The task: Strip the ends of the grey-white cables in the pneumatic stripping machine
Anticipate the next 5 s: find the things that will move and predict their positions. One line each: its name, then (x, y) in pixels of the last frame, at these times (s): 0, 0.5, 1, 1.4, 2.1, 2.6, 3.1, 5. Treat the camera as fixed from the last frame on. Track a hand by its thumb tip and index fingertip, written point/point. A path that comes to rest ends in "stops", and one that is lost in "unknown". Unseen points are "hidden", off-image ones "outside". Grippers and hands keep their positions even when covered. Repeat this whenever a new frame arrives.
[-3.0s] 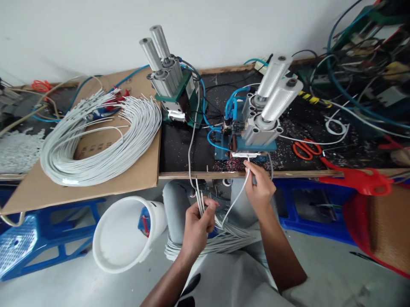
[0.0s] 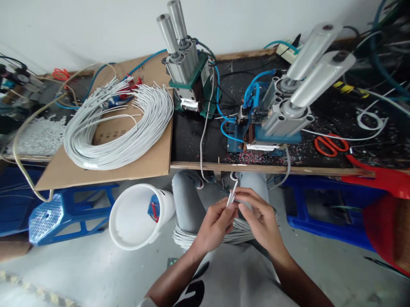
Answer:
grey-white cable: (233, 193) (239, 208) (234, 214) (235, 212) (242, 228) (256, 194) (254, 187) (239, 228)
left hand: (235, 203)/(243, 216) (235, 202)/(234, 208) (230, 208)/(230, 209) (230, 211)/(231, 212) (231, 200)/(228, 205) (225, 194)/(226, 197) (226, 195)/(226, 198) (234, 204)/(235, 204)
right hand: (241, 205)/(233, 200) (242, 206)/(239, 209) (233, 213)/(234, 219) (234, 214)/(236, 219) (239, 210)/(231, 207) (263, 178)/(262, 168) (264, 163)/(261, 155) (236, 216)/(232, 214)

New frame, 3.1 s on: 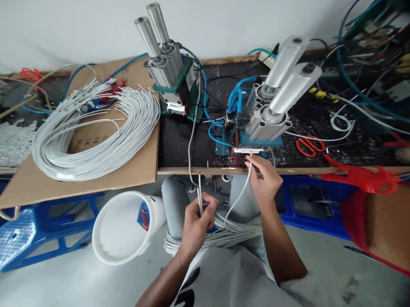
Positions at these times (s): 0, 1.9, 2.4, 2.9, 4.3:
grey-white cable: (242, 191) (227, 235) (225, 239) (226, 239) hidden
left hand: (214, 201)/(214, 204) (222, 210)/(223, 210) (221, 214)/(221, 215) (219, 213)/(222, 214) (242, 227)/(247, 226)
right hand: (250, 166)/(247, 158) (225, 222)/(220, 222) unknown

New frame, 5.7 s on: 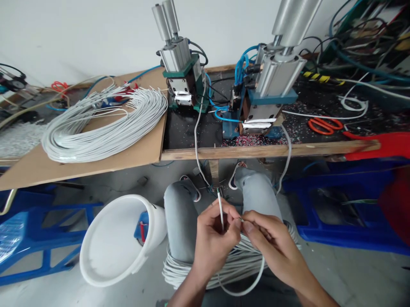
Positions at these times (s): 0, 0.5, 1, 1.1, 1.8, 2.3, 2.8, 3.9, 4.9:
grey-white cable: (263, 264) (257, 265) (247, 260) (247, 258) (252, 230) (259, 174) (257, 169) (255, 171) (242, 224)
grey-white cable: (222, 215) (223, 208) (222, 213) (223, 212) (218, 190) (203, 188) (205, 186) (206, 191) (216, 190)
left hand: (239, 220)/(239, 225) (238, 221)/(241, 225) (238, 211)/(238, 219) (239, 211)/(238, 218) (231, 190)/(231, 195) (217, 187)/(216, 192) (217, 184)/(218, 190) (217, 190)/(218, 195) (235, 190)/(234, 196)
right hand: (242, 228)/(250, 243) (245, 220)/(248, 237) (245, 214)/(245, 231) (244, 213)/(245, 230) (255, 212)/(241, 199) (263, 142)/(260, 131) (261, 135)/(257, 125) (261, 134)/(255, 125) unknown

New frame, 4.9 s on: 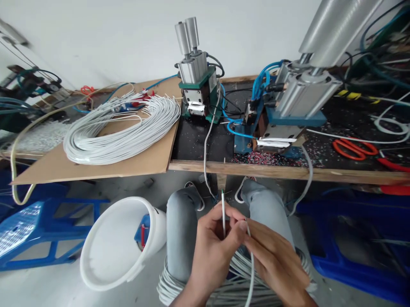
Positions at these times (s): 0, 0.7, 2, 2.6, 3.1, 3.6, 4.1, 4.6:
grey-white cable: (224, 215) (246, 226) (273, 267) (251, 281) (256, 282) (246, 252) (273, 202) (271, 195)
left hand: (246, 219)/(244, 225) (246, 231)/(261, 238) (246, 245)/(251, 247) (244, 226)/(246, 236) (245, 224)/(246, 232) (243, 212)/(241, 220) (218, 217)/(218, 216) (211, 219)/(211, 220)

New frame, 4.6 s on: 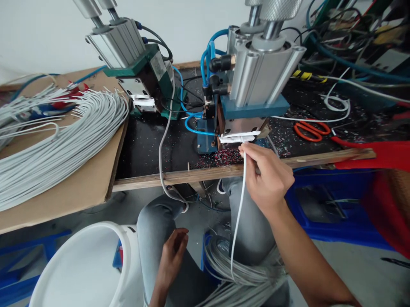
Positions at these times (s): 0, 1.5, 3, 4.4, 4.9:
grey-white cable: (240, 209) (241, 212) (241, 235) hidden hidden
bundle of grey-white cables: (238, 288) (238, 288) (238, 288) (238, 288) outside
left hand: (188, 236)/(189, 234) (189, 236)/(190, 235) (199, 245)/(202, 240) outside outside
right hand: (246, 160)/(242, 147) (245, 158)/(242, 148) (239, 195)/(237, 190) (229, 243)/(222, 232) outside

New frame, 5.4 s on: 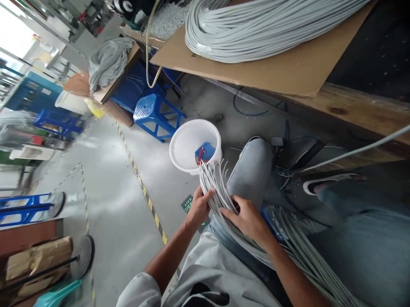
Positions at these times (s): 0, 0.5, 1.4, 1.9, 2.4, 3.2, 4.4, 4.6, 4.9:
bundle of grey-white cables: (234, 226) (237, 223) (255, 227) outside (323, 226) (331, 236) (324, 220) (318, 226) (307, 224)
left hand: (215, 188)/(216, 184) (218, 192)/(217, 185) (212, 189)/(214, 193) (210, 184)/(205, 185) outside outside outside outside outside/(401, 234)
right hand: (224, 207)/(226, 206) (230, 202)/(228, 198) (238, 219)/(240, 219) outside (310, 246)/(295, 220) unknown

